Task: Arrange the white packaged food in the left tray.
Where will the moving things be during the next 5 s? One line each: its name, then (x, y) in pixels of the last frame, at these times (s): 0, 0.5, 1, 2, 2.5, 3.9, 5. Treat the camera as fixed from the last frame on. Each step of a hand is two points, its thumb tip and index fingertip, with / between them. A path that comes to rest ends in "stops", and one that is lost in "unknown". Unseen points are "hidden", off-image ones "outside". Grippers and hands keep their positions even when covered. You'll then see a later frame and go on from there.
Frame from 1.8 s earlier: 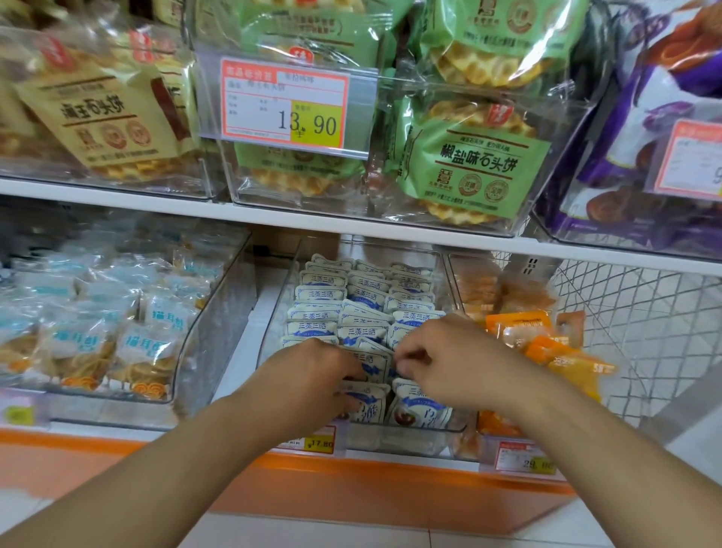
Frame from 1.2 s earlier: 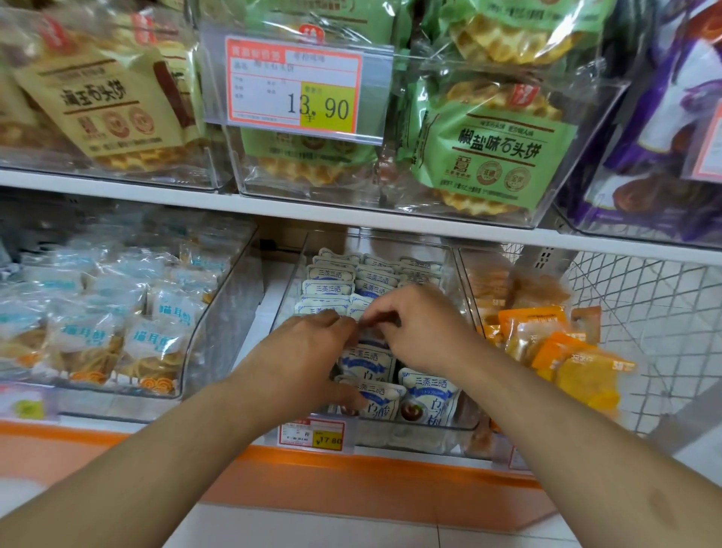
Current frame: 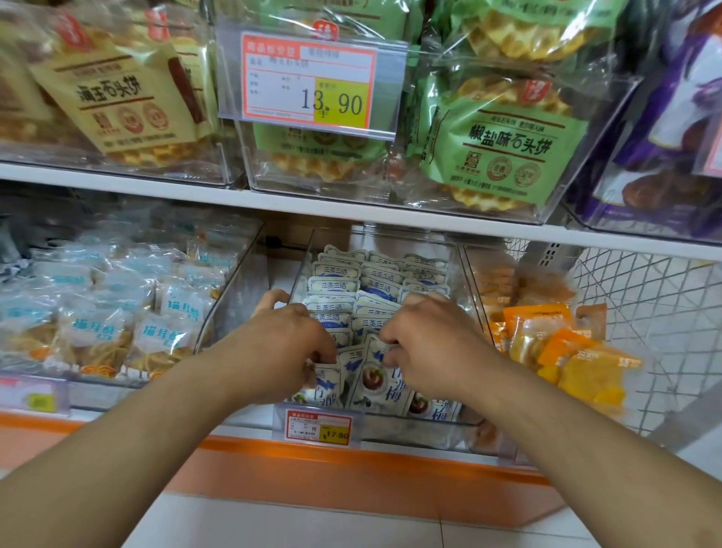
white and blue snack packet: hidden hidden hidden hidden hidden (412, 311) (436, 407)
left hand: (321, 370)/(335, 349) (332, 368)/(332, 342) (387, 375)/(380, 361) (353, 362)/(354, 363) (363, 374)/(359, 372) (363, 339)/(377, 334) (386, 360)/(398, 322)
right hand: (381, 353)/(401, 362) (368, 375)/(371, 336) (404, 354)/(387, 353) (412, 351)/(398, 347) (413, 350)/(399, 349) (439, 289)/(416, 278) (438, 379)/(427, 376)

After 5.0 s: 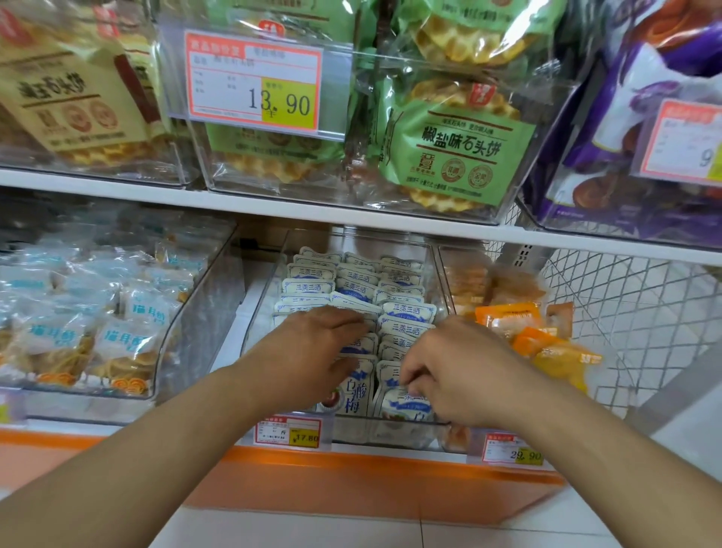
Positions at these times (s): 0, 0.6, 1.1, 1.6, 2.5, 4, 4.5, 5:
white and blue snack packet: (408, 407) (404, 407) (404, 407) (404, 407) (390, 383) (337, 390) (335, 389) (341, 395)
left hand: (358, 362)/(370, 323) (367, 349)/(364, 307) (364, 354)/(365, 312) (363, 359)/(362, 313) (315, 333)/(339, 332) (305, 353)/(319, 341) stops
right hand: (408, 379)/(398, 376) (381, 357)/(384, 303) (394, 358)/(390, 314) (395, 356)/(395, 299) (390, 361)/(408, 373) (333, 394)/(338, 400) (345, 390)/(353, 396) (334, 392)/(343, 385)

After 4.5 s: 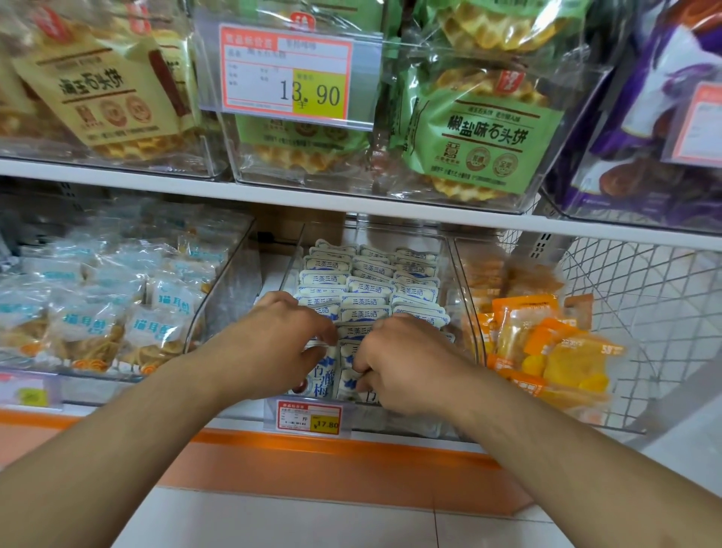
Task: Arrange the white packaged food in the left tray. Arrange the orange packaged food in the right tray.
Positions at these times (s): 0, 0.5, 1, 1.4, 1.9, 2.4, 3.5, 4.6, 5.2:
white and blue snack packet: (354, 379) (360, 384) (371, 380) (367, 376) (361, 376) (373, 380) (318, 378) hidden hidden
left hand: (326, 343)/(342, 331) (322, 339)/(341, 331) (358, 354)/(354, 360) (342, 346)/(338, 357) (331, 351)/(347, 356) (372, 367)/(370, 353) (333, 352)/(326, 351) (365, 368)/(369, 318) (425, 367)/(424, 322)
right hand: (364, 379)/(372, 385) (354, 381)/(362, 374) (417, 341)/(404, 340) (416, 362)/(415, 351) (412, 361)/(412, 339) (413, 365)/(410, 340) (380, 364)/(373, 324) (403, 379)/(408, 315) (440, 350)/(435, 286)

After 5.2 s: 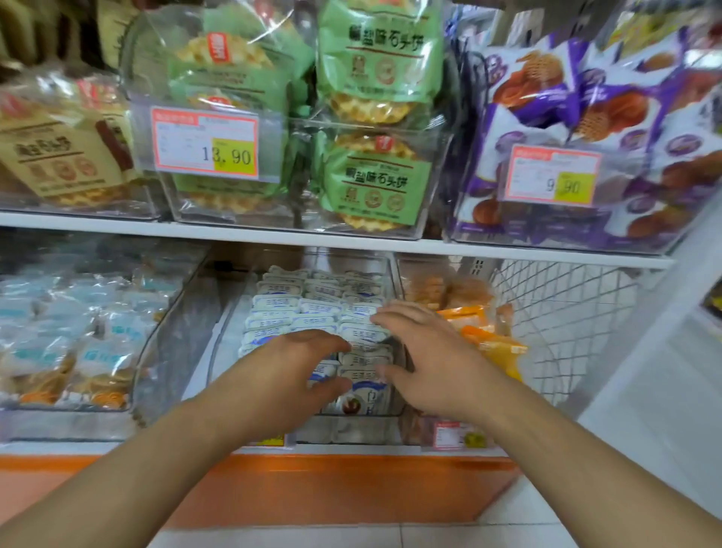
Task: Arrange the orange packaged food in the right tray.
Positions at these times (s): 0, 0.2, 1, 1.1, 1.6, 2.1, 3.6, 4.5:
orange dried mango packet: (499, 358) (499, 358) (494, 338) (488, 345) (413, 366) (407, 367) (413, 380) (423, 417)
orange dried mango packet: hidden hidden hidden hidden (492, 362) (479, 379) (482, 374) (463, 404)
left hand: (356, 375)/(359, 335) (420, 384)/(421, 337) (488, 352)/(480, 328) (469, 351)/(468, 340) (412, 358)/(415, 344) (409, 350)/(419, 334) (414, 355)/(416, 342) (450, 352)/(452, 356)
right hand: (373, 359)/(369, 303) (489, 350)/(473, 299) (516, 326)/(531, 316) (510, 327)/(522, 317) (507, 395)/(490, 367) (496, 370)/(505, 362) (513, 356)/(516, 364) (482, 352)/(497, 352)

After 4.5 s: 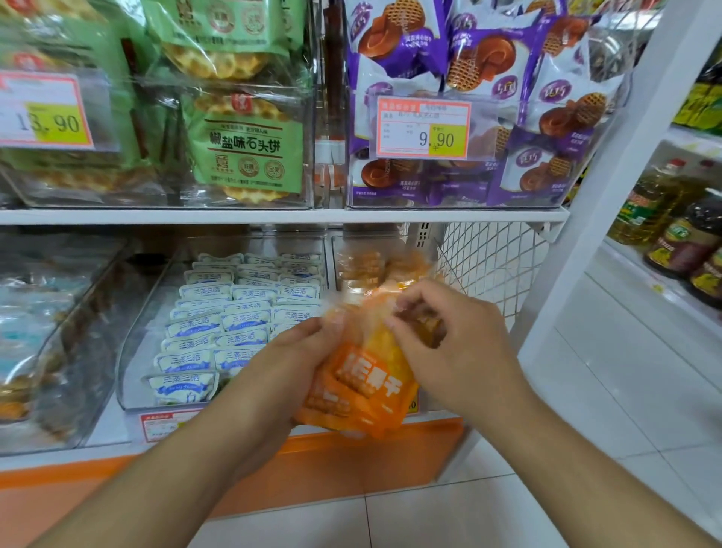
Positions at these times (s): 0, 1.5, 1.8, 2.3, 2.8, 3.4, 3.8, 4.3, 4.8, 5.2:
orange dried mango packet: (327, 390) (319, 346) (329, 346) (329, 347) (323, 347) (320, 350) (326, 354) (327, 353) (351, 364) (341, 355)
orange dried mango packet: (370, 373) hidden hidden hidden hidden hidden hidden hidden (365, 375) (417, 353)
orange dried mango packet: hidden (442, 303) (455, 362) (450, 360) (438, 393) (446, 395) (446, 395) (446, 395) hidden hidden
orange dried mango packet: hidden hidden hidden hidden hidden (414, 368) (429, 354) (447, 369) (447, 376) (448, 382)
left hand: (353, 322)/(362, 326) (334, 341)/(319, 313) (342, 343)/(323, 312) (341, 342)/(320, 309) (337, 341)/(318, 310) (336, 343)/(320, 312) (340, 347)/(318, 317) (340, 346)/(319, 313) (370, 377)/(357, 343) (346, 343)/(343, 323)
right hand: (389, 319)/(400, 317) (454, 315)/(456, 292) (474, 353)/(436, 344) (456, 331)/(446, 336) (430, 370)/(416, 365) (436, 359)/(424, 354) (447, 346)/(453, 333) (470, 349)/(455, 352) (379, 348)/(398, 328) (436, 331)/(451, 317)

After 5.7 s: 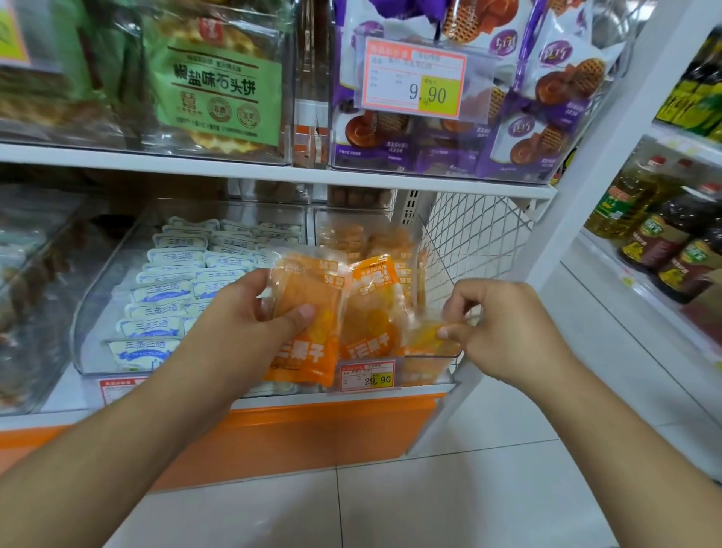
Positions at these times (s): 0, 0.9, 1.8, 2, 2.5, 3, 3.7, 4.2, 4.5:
orange dried mango packet: (305, 322) (337, 326) (322, 322) (316, 319) (384, 318) (424, 330) (415, 327) stops
orange dried mango packet: (429, 342) hidden (419, 361) (419, 361) hidden hidden hidden hidden hidden
orange dried mango packet: hidden (367, 355) (416, 335) (417, 334) (423, 346) hidden hidden hidden hidden
orange dried mango packet: (372, 299) (372, 299) (372, 299) (372, 299) (372, 299) (358, 297) (352, 297) (356, 293) (349, 280)
left hand: (312, 305)/(307, 284) (349, 314)/(345, 298) (324, 301)/(318, 280) (315, 294)/(316, 278) (359, 331)/(363, 297) (340, 346)/(340, 334) (322, 300)/(331, 295) (348, 358)/(356, 355) (330, 320)/(344, 297)
right hand: (440, 332)/(456, 327) (394, 322)/(404, 316) (432, 344)/(438, 340) (446, 349)/(435, 348) (399, 309)/(406, 293) (468, 318)/(467, 328) (439, 334)/(412, 329) (417, 299)/(400, 280) (359, 297)/(354, 265)

